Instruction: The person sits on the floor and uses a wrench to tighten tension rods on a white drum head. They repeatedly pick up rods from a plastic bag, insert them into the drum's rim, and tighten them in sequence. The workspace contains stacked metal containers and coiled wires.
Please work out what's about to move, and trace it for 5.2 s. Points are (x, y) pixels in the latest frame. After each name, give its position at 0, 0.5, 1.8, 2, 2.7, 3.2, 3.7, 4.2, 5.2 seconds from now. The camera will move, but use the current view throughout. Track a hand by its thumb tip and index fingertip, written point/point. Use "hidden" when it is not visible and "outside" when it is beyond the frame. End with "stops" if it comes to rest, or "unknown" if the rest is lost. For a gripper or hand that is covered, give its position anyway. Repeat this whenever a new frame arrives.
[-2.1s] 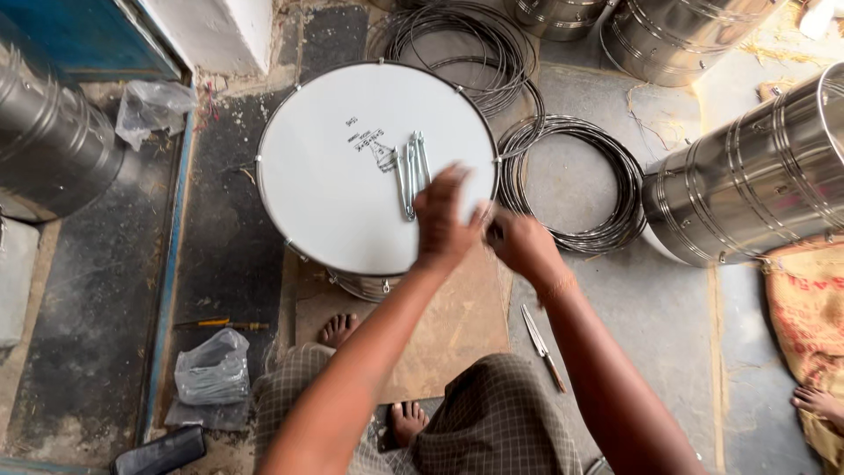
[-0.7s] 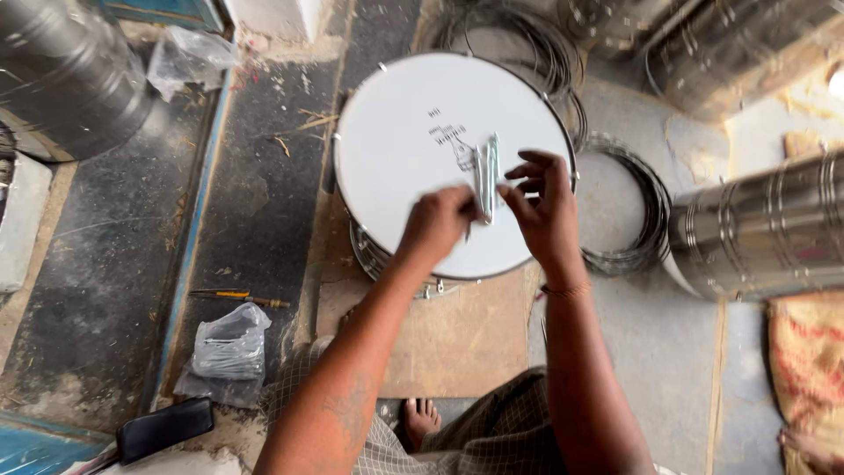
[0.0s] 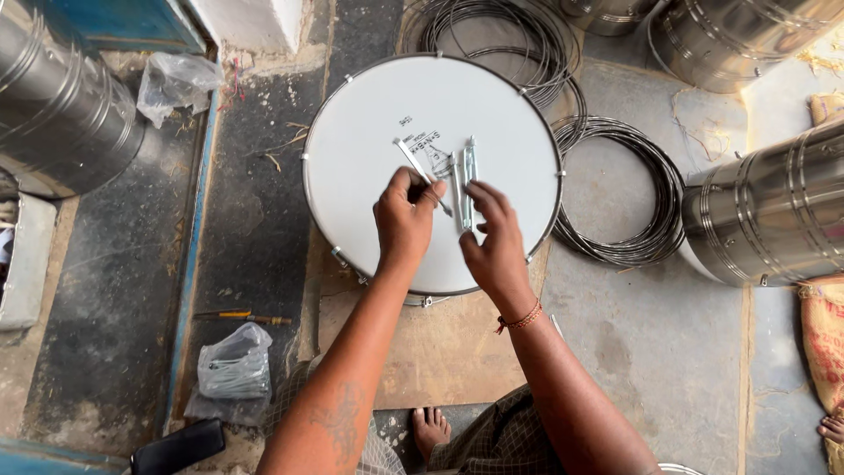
steel drum with white head: (433, 178) (433, 178) (433, 178) (433, 178) (433, 178) (433, 178) (433, 178) (433, 178) (451, 176)
single hooked tension rod: (423, 177) (427, 176) (459, 184) (458, 182) (455, 188) (460, 193) (468, 179) (486, 202) (562, 229)
left hand: (443, 179)/(427, 190) (442, 177)/(430, 187) (473, 196)/(454, 192) (471, 191)/(450, 195) (474, 196)/(455, 206) (478, 199)/(457, 208) (480, 188)/(459, 199) (474, 211)/(456, 205) (413, 231)/(400, 234)
right hand: (471, 235)/(461, 202) (476, 232)/(461, 202) (457, 234)/(464, 217) (453, 232)/(468, 223) (453, 244)/(473, 234) (451, 243)/(467, 233) (470, 244)/(490, 227) (495, 192)/(489, 200) (547, 227)/(551, 243)

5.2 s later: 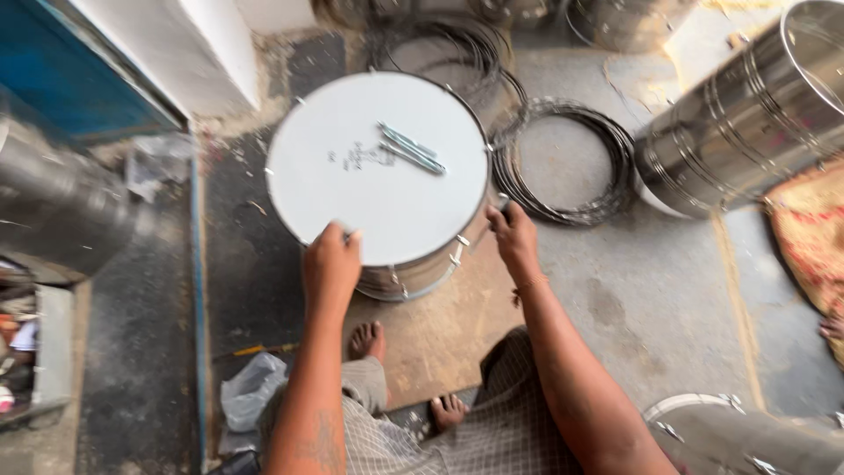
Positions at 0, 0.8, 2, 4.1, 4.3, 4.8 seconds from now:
steel drum with white head: (378, 178) (382, 163) (363, 165) stops
single hooked tension rod: (502, 206) (485, 219) (468, 240) hidden hidden hidden
left hand: (360, 237)/(349, 242) (438, 226)/(428, 227) (467, 221)/(456, 213) (411, 205)/(388, 170) (418, 202)/(394, 163) (481, 212)/(460, 163)
right hand: (487, 207)/(497, 221) (476, 224)/(489, 222) (458, 258)/(463, 255) unknown

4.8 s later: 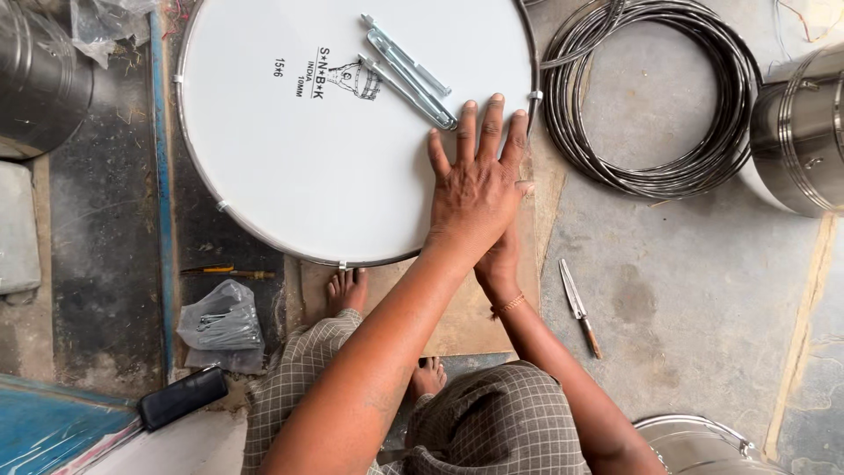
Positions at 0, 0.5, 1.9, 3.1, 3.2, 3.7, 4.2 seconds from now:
steel drum with white head: (356, 99) (356, 99) (356, 99) (361, 126) (373, 121) (397, 123) (397, 123)
bunch of steel tension rods: (407, 74) (407, 74) (407, 74) (407, 74) (407, 74) (457, 67) (247, 229)
left hand: (531, 187)/(518, 110) (534, 186)/(522, 109) (513, 161)/(519, 107) (462, 228)/(447, 212) (443, 238)/(433, 238) (443, 166)/(427, 167) (245, 169)/(267, 181)
right hand: (463, 229)/(489, 202) (476, 226)/(491, 208) (477, 223)/(480, 207) (512, 209)/(518, 204) (483, 139)/(487, 125) (511, 78)/(517, 48) (275, 264)/(247, 232)

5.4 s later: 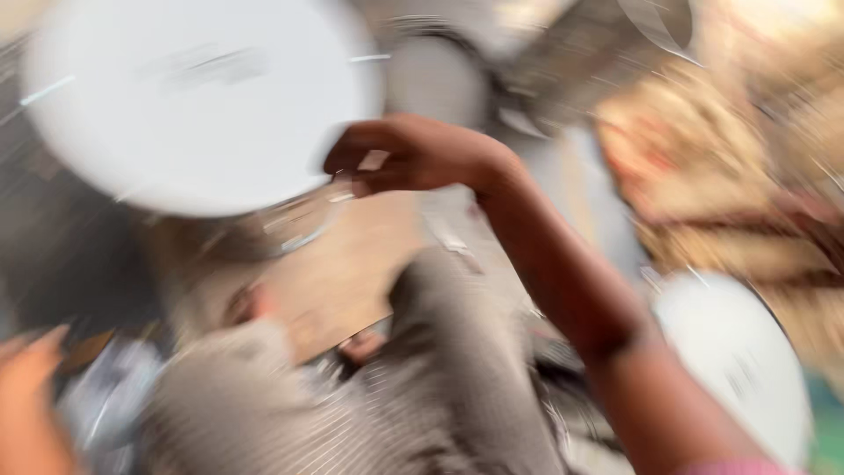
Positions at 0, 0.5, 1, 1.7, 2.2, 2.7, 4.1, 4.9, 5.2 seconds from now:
steel drum with white head: (204, 92) (204, 92) (290, 102) (215, 75) (203, 82) stops
steel open-ended wrench: hidden hidden hidden (327, 257) (329, 233) (330, 215) (279, 258) (297, 260) (280, 261)
left hand: (171, 262)/(153, 264) (253, 273)/(228, 251) (251, 224)/(240, 224) (276, 196)/(255, 181) (312, 172)/(273, 125) (311, 169)/(271, 124) (302, 164)/(270, 121) (303, 169)/(272, 127) (298, 170)/(269, 129)
right hand: (361, 197)/(336, 172) (637, 304)/(641, 297) (653, 325)/(662, 324) (317, 253)/(317, 256) (247, 254)/(246, 254) (328, 220)/(344, 224) (258, 262)/(261, 257) (290, 278)/(296, 273) (236, 260)/(241, 253)

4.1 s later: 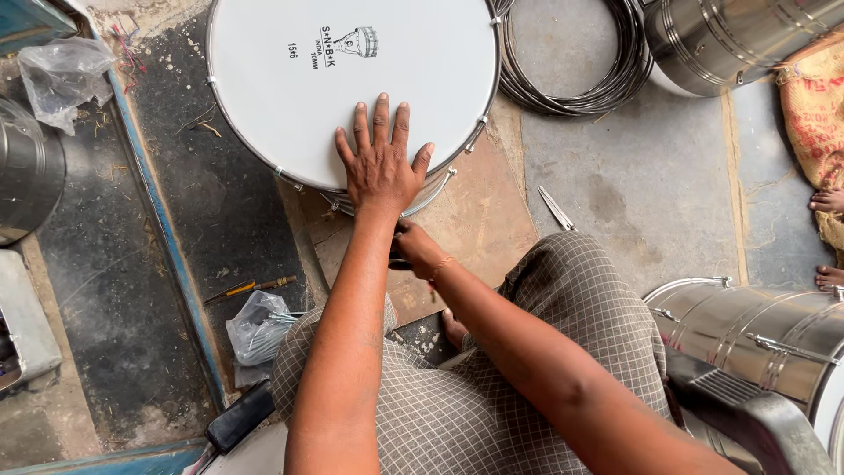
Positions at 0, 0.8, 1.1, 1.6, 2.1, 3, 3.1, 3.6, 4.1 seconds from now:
steel open-ended wrench: (400, 232) (415, 235) (400, 235) (376, 235) (352, 235) (446, 213) (420, 241) (399, 237) (423, 208)
right hand: (382, 236)/(383, 231) (409, 252)/(414, 247) (364, 232)/(367, 226) (373, 227)/(371, 233) (361, 231)/(358, 220) (438, 219)/(439, 219) (416, 243)/(417, 238) (385, 231)/(381, 227) (412, 215)/(409, 219)

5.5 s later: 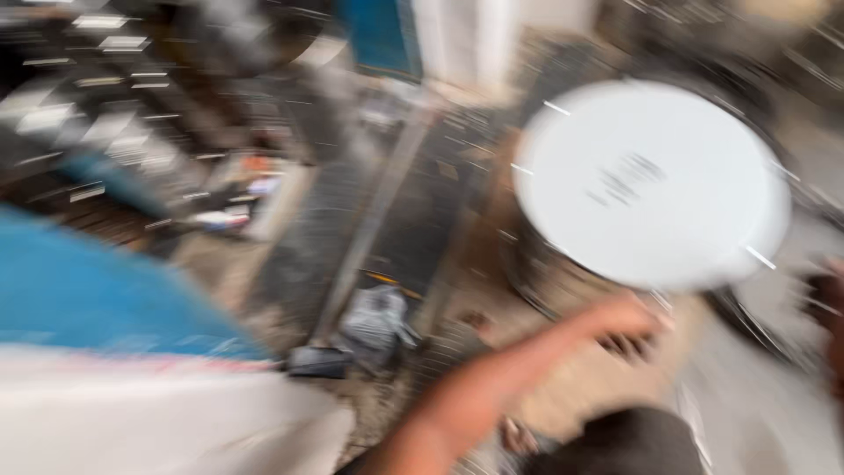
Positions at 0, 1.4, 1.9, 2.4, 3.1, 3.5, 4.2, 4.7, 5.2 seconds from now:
steel drum with white head: (646, 195) (643, 229) stops
steel open-ended wrench: hidden (622, 377) hidden hidden hidden hidden (652, 408) (659, 384) (703, 424)
left hand: (660, 308)/(651, 323) (752, 340)/(744, 287) (763, 340)/(739, 284) unknown
right hand: (803, 257)/(794, 255) (611, 366)/(615, 365) (653, 350)/(659, 345) (660, 357)/(672, 353) (653, 368)/(660, 359) (646, 358)/(657, 352) (651, 394)/(641, 387) (648, 383)/(639, 376) (689, 397)/(679, 402)

